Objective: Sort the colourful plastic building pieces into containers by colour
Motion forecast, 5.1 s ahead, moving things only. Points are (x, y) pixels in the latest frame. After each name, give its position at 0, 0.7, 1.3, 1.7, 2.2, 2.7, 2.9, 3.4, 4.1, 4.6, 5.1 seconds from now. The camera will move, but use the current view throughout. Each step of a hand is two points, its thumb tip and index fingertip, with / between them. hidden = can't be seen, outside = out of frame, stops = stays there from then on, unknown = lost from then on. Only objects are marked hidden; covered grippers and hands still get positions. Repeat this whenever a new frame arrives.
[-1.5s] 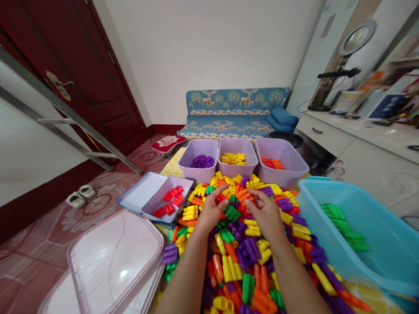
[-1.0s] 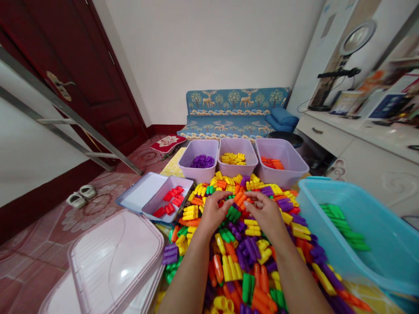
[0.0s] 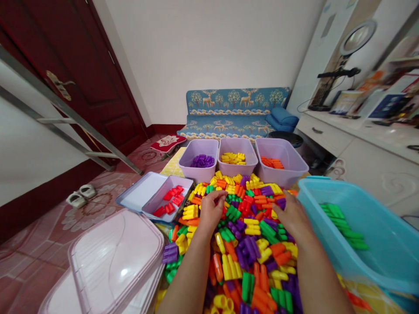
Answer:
purple building piece: hidden (232, 208) (227, 210) (223, 203) (207, 154) hidden hidden hidden hidden hidden hidden
yellow building piece: hidden hidden hidden hidden hidden hidden hidden (246, 198) (228, 196) hidden hidden
purple building piece: hidden hidden hidden hidden hidden hidden hidden hidden (235, 206) (244, 215) (236, 205)
left hand: (224, 198)/(228, 194) (230, 195)/(233, 193) (234, 218)/(239, 207) (219, 205)/(223, 199) (215, 170)/(208, 153) (250, 180)/(255, 178) (253, 185)/(252, 179) (244, 196)/(246, 199) (222, 194)/(223, 193) (226, 197)/(224, 189) (236, 204)/(237, 199)
right hand: (276, 203)/(282, 190) (237, 213)/(232, 195) (239, 205)/(236, 199) (240, 204)/(237, 199) (238, 206)/(235, 202) (250, 198)/(247, 194) (257, 194)/(254, 191) (255, 194)/(252, 191) (239, 202)/(235, 196) (246, 210)/(241, 205) (243, 206)/(239, 199)

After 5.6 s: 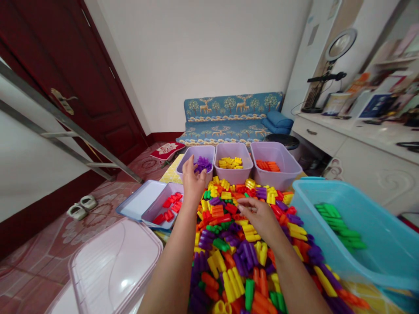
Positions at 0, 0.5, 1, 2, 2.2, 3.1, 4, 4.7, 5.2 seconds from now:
left hand: (206, 173)/(198, 158) (220, 200)/(224, 196) (231, 201)/(236, 191) (224, 203)/(225, 195) (222, 205)/(225, 196) (235, 208)/(238, 199) (230, 202)/(228, 192) (227, 198)/(233, 198) (231, 201)/(235, 209)
right hand: (239, 207)/(236, 203) (236, 208)/(233, 203) (235, 208)/(234, 200) (255, 213)/(253, 202) unknown

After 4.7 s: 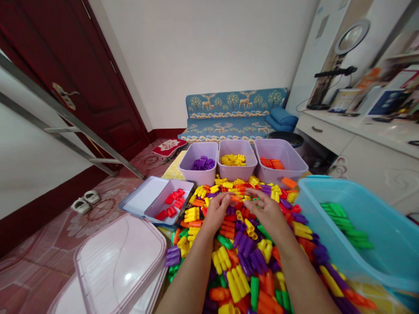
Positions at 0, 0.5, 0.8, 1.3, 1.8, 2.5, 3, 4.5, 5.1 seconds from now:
orange building piece: (238, 205) (239, 203) (268, 180) hidden hidden hidden hidden hidden hidden
yellow building piece: hidden hidden hidden hidden hidden (243, 201) (240, 201) (231, 199) (243, 201)
left hand: (231, 195)/(236, 195) (235, 199)/(238, 206) (233, 197)/(236, 207) (231, 200)/(231, 189) (231, 210)/(235, 191) (235, 200)/(238, 192) (235, 199)/(235, 201) (231, 206)/(234, 192) (226, 194)/(227, 191)
right hand: (246, 200)/(246, 189) (241, 207)/(235, 200) (271, 192)/(271, 182) (246, 208)/(247, 192) unknown

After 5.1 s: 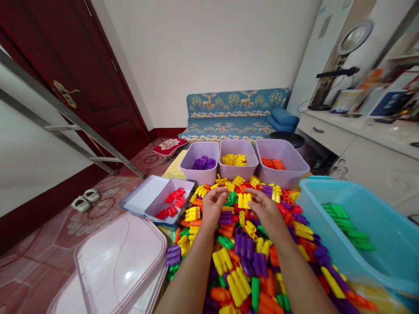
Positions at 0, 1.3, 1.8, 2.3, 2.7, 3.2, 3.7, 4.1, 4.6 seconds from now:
yellow building piece: hidden (242, 218) (243, 209) (242, 207) (245, 207) (253, 192) hidden hidden hidden
left hand: (228, 193)/(228, 191) (229, 195)/(232, 192) (235, 198)/(238, 195) (241, 203)/(241, 199) (235, 198)/(238, 197) (234, 197)/(237, 196) (230, 203)/(234, 196) (233, 204)/(240, 200) (230, 198)/(232, 196)
right hand: (248, 202)/(244, 191) (245, 229)/(240, 213) (243, 200)/(243, 198) (244, 207)/(243, 202) (249, 206)/(249, 203) (257, 204)/(256, 195) (248, 214)/(244, 197) (245, 216)/(237, 206) (251, 209)/(246, 212)

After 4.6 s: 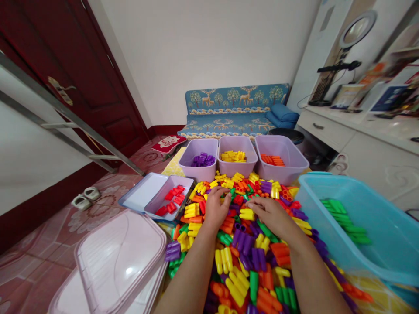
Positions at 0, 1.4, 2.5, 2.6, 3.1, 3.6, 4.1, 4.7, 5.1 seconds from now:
green building piece: hidden hidden hidden hidden hidden hidden (250, 189) (329, 206) (329, 206)
green building piece: hidden hidden hidden hidden hidden hidden (230, 188) (239, 197) (240, 200)
left hand: (229, 194)/(231, 192) (232, 200)/(230, 189) (234, 205)/(237, 190) (235, 202)/(237, 190) (235, 206)/(234, 189) (239, 205)/(237, 193) (234, 198)/(234, 191) (235, 195)/(236, 203) (233, 193)/(235, 203)
right hand: (250, 205)/(245, 208) (242, 214)/(239, 193) (241, 215)/(229, 196) (241, 212)/(230, 198) (243, 209)/(235, 197) (242, 210)/(239, 192) (249, 198)/(252, 184) (252, 191)/(253, 183) (241, 200)/(241, 196)

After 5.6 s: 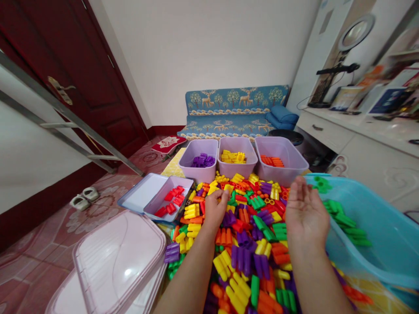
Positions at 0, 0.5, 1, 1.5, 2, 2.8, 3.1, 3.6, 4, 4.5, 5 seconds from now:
yellow building piece: hidden hidden hidden hidden hidden hidden hidden (237, 200) (236, 153) stops
left hand: (228, 192)/(231, 200) (230, 205)/(236, 193) (235, 202)/(236, 189) (232, 207)/(239, 193) (200, 182)/(201, 182) (221, 200)/(222, 190) (224, 195)/(228, 191) (234, 194)/(235, 188) (229, 194)/(232, 190) (235, 200)/(236, 191) (235, 196)/(235, 196)
right hand: (307, 187)/(308, 186) (236, 209)/(236, 202) (241, 199)/(237, 197) (234, 212)/(233, 204) (240, 200)/(239, 196) (239, 203)/(238, 199) (240, 203)/(238, 196) (238, 202)/(236, 193) (253, 177)/(257, 163) (251, 201)/(246, 188) (240, 199)/(239, 191)

